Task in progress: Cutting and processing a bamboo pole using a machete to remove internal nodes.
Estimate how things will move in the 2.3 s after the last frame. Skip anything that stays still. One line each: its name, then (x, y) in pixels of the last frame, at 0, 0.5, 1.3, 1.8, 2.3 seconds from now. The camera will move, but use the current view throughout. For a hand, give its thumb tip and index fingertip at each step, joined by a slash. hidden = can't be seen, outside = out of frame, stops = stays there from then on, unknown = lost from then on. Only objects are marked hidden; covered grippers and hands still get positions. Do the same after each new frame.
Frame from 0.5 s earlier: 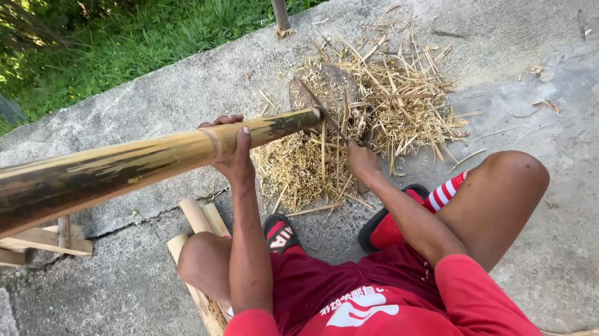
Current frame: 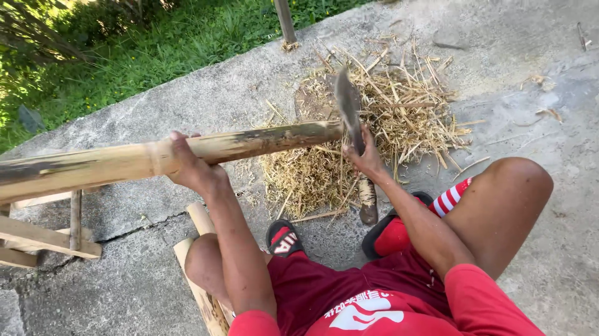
bamboo pole: (178, 156) (236, 106) (315, 103) (311, 113) (275, 117)
machete with wrapped handle: (356, 140) (363, 125) (344, 126) (332, 123) (320, 116)
left hand: (180, 134)/(170, 137) (249, 105)/(232, 102) (315, 149)/(309, 130) (336, 164)/(303, 134) (271, 152)/(226, 132)
right hand: (342, 149)/(359, 126) (358, 174)/(363, 149) (329, 160)/(336, 139) (339, 144)/(343, 121) (332, 150)/(331, 129)

